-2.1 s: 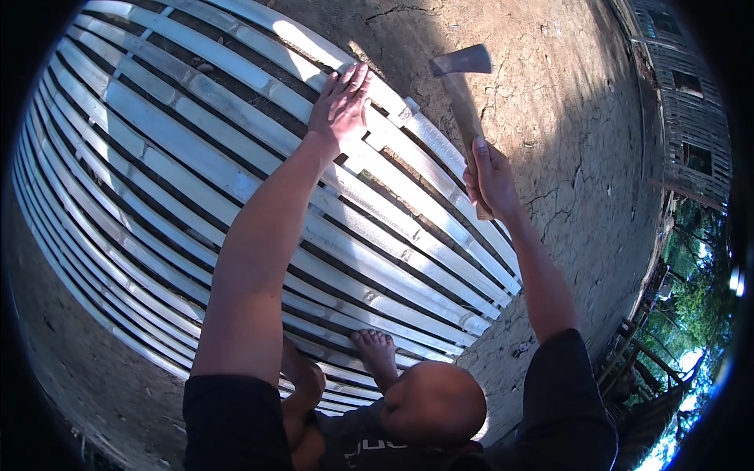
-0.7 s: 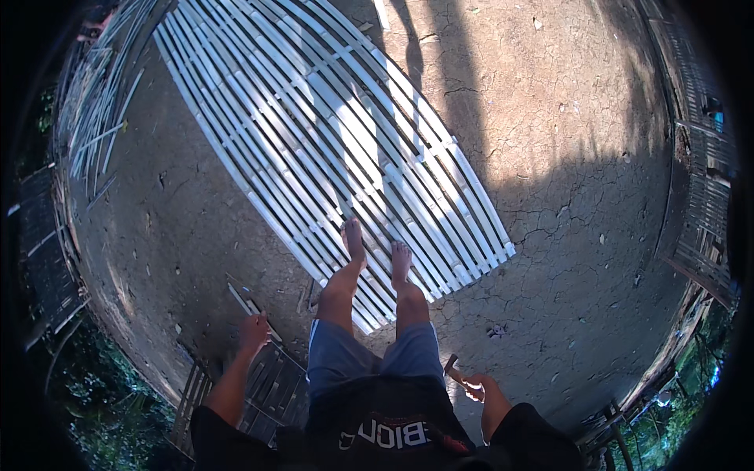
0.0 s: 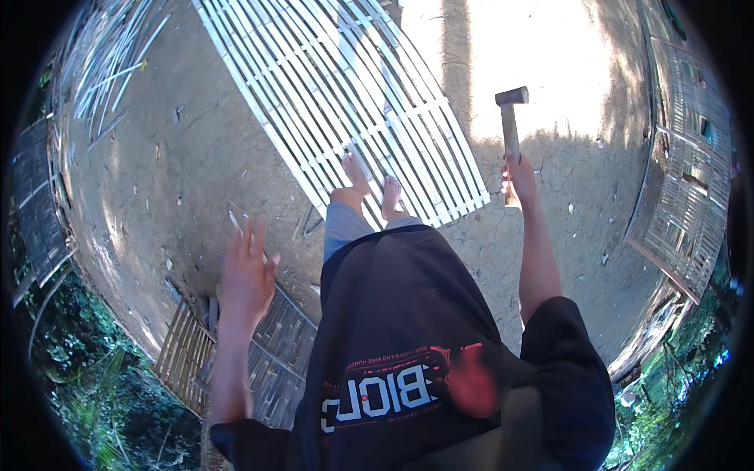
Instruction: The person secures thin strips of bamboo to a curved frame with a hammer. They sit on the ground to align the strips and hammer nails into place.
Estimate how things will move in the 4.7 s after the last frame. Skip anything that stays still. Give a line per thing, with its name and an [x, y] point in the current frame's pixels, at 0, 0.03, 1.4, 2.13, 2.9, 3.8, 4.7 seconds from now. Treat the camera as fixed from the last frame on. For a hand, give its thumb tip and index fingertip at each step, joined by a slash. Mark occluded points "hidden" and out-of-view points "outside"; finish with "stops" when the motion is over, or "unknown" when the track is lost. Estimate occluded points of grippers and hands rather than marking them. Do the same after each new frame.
wooden-handled hatchet: [510, 133] [511, 137] [338, 219] [376, 145] [375, 159] [393, 107] [299, 161]
left hand: [265, 253]/[270, 247] [266, 258]/[271, 253] [231, 50]/[233, 57] outside [165, 133]/[169, 141] [199, 173]/[210, 182] [145, 204]/[152, 206]
right hand: [506, 148]/[504, 160] [504, 154]/[502, 166] [331, 221]/[318, 232] [362, 147]/[346, 152] [365, 159]/[360, 181] [385, 109]/[393, 127] [293, 170]/[296, 182]

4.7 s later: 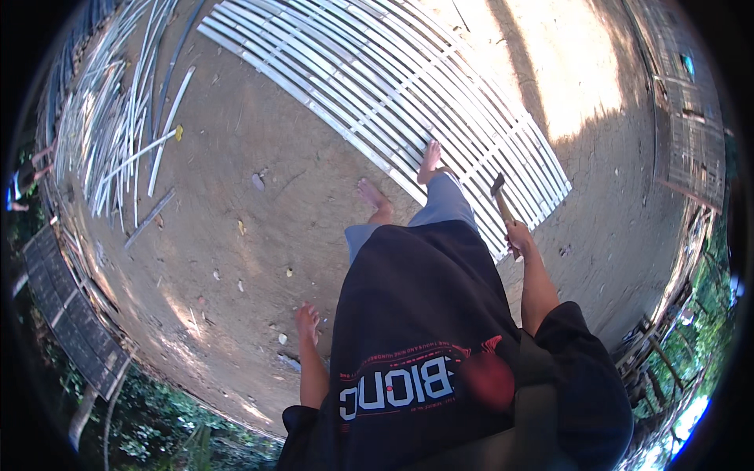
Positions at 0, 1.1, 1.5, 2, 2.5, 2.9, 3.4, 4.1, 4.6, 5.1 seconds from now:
wooden-handled hatchet: [504, 210] [462, 262] [464, 270] [475, 254] [477, 255] [484, 244] [481, 247] [491, 233] [442, 156] [363, 121]
left hand: [305, 300]/[307, 299] [283, 232]/[284, 231] [291, 237]/[293, 237] [299, 243]/[302, 243] [304, 257]/[307, 257] [305, 250]/[308, 249] [306, 248]/[309, 248] [317, 260]/[320, 259] [377, 212]/[374, 211] [361, 153]/[349, 159]
right hand: [505, 219]/[505, 227] [458, 268]/[454, 279] [461, 274]/[457, 283] [473, 261]/[470, 267] [476, 259]/[474, 268] [481, 248]/[481, 258] [480, 252]/[478, 262] [488, 240]/[490, 249] [444, 162]/[453, 167] [374, 125]/[384, 124]

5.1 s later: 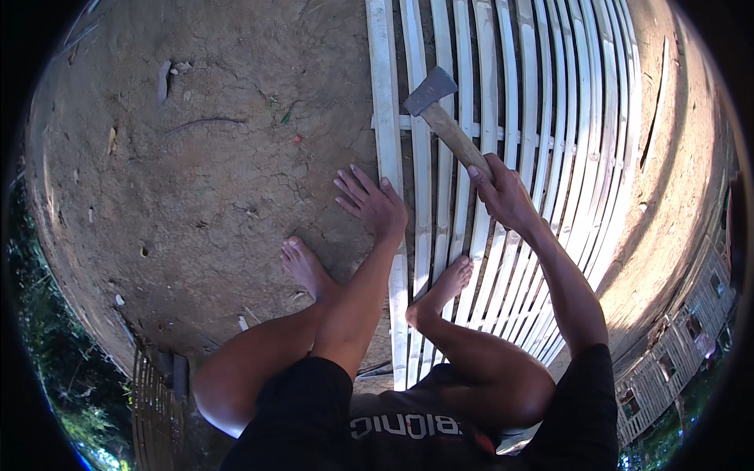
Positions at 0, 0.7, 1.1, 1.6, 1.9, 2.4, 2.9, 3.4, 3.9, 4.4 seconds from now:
wooden-handled hatchet: [452, 133] [448, 100] [439, 134] [456, 104] [453, 121] [443, 155] [490, 107] [467, 138] [472, 146] [488, 148]
right hand: [470, 167]/[481, 178] [467, 125]/[480, 138] [463, 145]/[480, 146] [468, 135]/[479, 142] [464, 151]/[477, 150] [462, 177]/[479, 177] [498, 132]/[502, 150] [485, 159]/[500, 158] [479, 173]/[495, 172] [502, 178]/[506, 175]

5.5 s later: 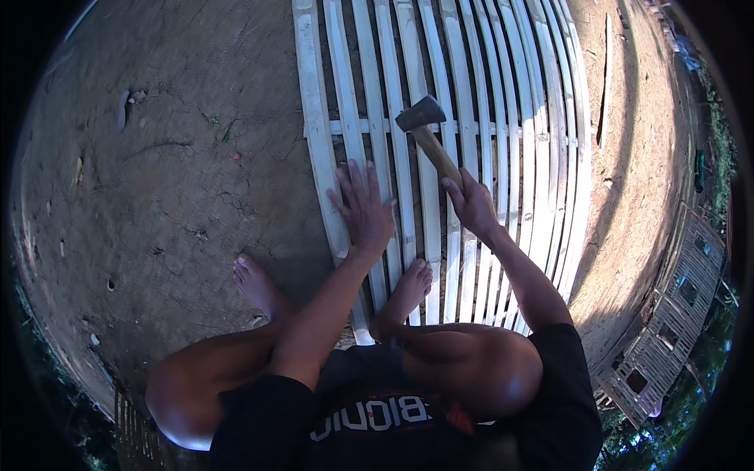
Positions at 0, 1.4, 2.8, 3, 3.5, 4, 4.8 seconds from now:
wooden-handled hatchet: [436, 151] [458, 130] [502, 105] [474, 142] [473, 156] [497, 145] [485, 158]
left hand: [393, 199]/[367, 164] [429, 229]/[428, 196] [443, 227]/[446, 193] [442, 227]/[448, 192] [439, 230]/[448, 196] [465, 217]/[471, 184] [458, 220]/[468, 189]
right hand: [445, 174]/[454, 179] [474, 150]/[483, 158] [509, 132]/[506, 147] [487, 163]/[496, 167] [473, 182]/[478, 188] [503, 169]/[502, 179] [488, 180]/[495, 182]

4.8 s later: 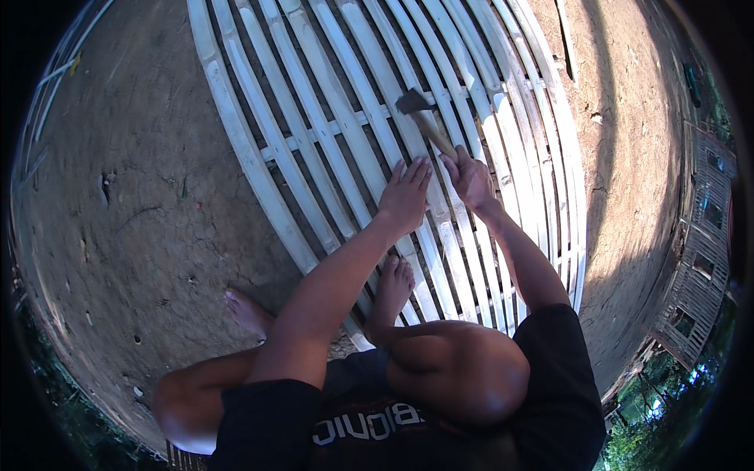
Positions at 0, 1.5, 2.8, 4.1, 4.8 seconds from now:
wooden-handled hatchet: [434, 133] [451, 132] [474, 117] [477, 111] [479, 119]
left hand: [426, 206]/[428, 171] [434, 203]/[437, 166] [456, 199]/[455, 162] [464, 191]/[467, 155] [463, 192]/[469, 155]
right hand: [443, 155]/[454, 155] [459, 152]/[467, 159] [487, 139]/[490, 141] [484, 132]/[492, 142] [485, 141]/[490, 155]

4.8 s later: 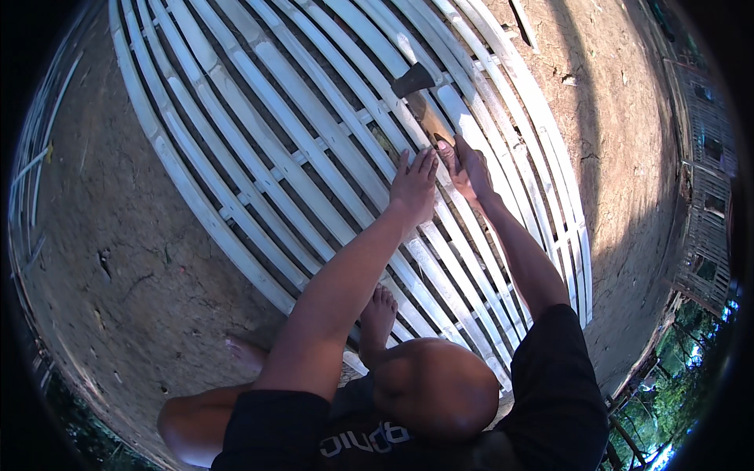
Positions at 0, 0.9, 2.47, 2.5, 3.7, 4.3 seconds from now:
wooden-handled hatchet: [431, 119] [447, 87] [473, 93] [477, 89] [525, 91] [479, 100]
left hand: [433, 198]/[433, 158] [455, 187]/[453, 150] [444, 188]/[450, 149] [444, 188]/[450, 149] [439, 187]/[448, 149] [440, 182]/[450, 146]
right hand: [441, 142]/[454, 154] [458, 106]/[465, 122] [480, 112]/[482, 128] [483, 109]/[482, 126] [515, 102]/[506, 122] [481, 122]/[490, 131]

